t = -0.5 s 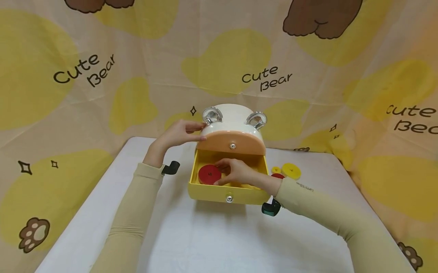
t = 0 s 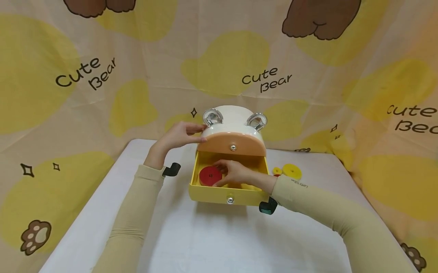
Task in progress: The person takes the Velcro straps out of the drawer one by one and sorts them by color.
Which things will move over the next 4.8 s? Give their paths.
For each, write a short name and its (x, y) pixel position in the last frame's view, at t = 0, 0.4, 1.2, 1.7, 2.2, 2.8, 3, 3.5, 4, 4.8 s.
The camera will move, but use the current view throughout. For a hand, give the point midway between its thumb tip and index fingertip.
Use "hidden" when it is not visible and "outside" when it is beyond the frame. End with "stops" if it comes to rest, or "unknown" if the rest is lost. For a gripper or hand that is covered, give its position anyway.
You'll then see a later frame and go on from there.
red Velcro strap roll: (211, 176) (211, 176) (220, 171) (231, 170) (243, 168) (262, 165) (269, 165) (282, 167) (294, 170) (299, 177)
right hand: (210, 176) (210, 177) (218, 173) (230, 172) (243, 168) (262, 166) (268, 166) (282, 167) (294, 171) (298, 178)

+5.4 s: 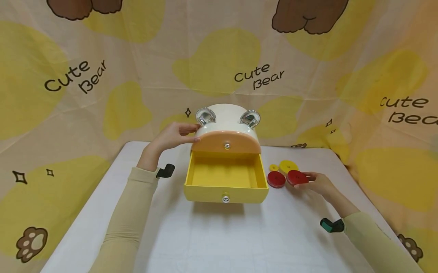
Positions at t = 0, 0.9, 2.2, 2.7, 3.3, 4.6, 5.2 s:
right hand: (298, 181) (297, 185) (296, 184) (300, 180) (300, 180) (274, 194) (250, 204)

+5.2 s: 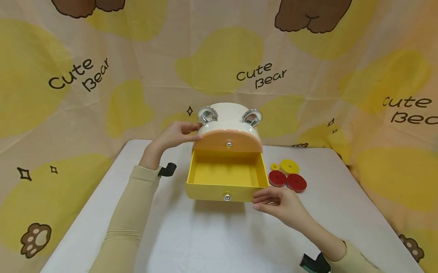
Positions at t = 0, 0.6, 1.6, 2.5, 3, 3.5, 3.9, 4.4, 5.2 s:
yellow drawer: (228, 183) (228, 183) (229, 180) (227, 169) (227, 163) (227, 160) stops
right hand: (251, 203) (231, 206) (227, 199) (223, 182) (223, 173) (224, 166) (224, 165) (224, 165) (227, 173)

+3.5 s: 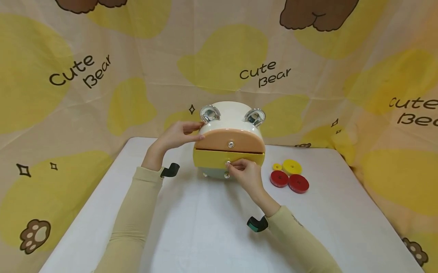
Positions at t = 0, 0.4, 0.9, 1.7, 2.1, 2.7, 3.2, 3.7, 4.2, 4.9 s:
right hand: (226, 166) (226, 165) (226, 164) (228, 173) (227, 179) (223, 180) (223, 179) (223, 179) (223, 182) (224, 192)

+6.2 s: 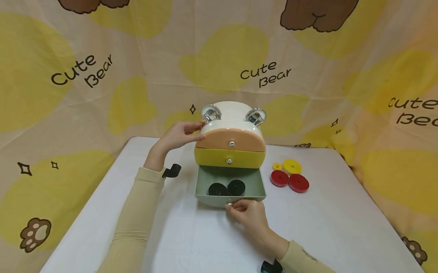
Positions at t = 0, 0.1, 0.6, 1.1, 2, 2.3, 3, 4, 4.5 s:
right hand: (226, 209) (226, 210) (227, 216) (224, 217) (230, 218) (238, 214) (243, 187) (232, 186) (230, 190)

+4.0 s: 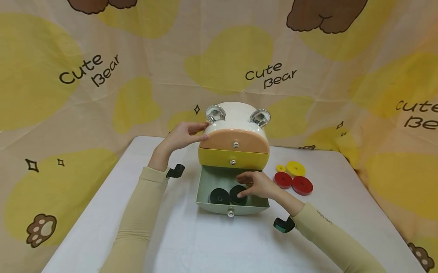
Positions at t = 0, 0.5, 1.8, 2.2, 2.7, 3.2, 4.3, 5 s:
black Velcro strap roll: (238, 195) (238, 195) (238, 193) (240, 192) (244, 187) (249, 185) (268, 181) (283, 183)
right hand: (235, 187) (233, 191) (232, 193) (233, 189) (239, 184) (242, 182) (264, 178) (279, 179)

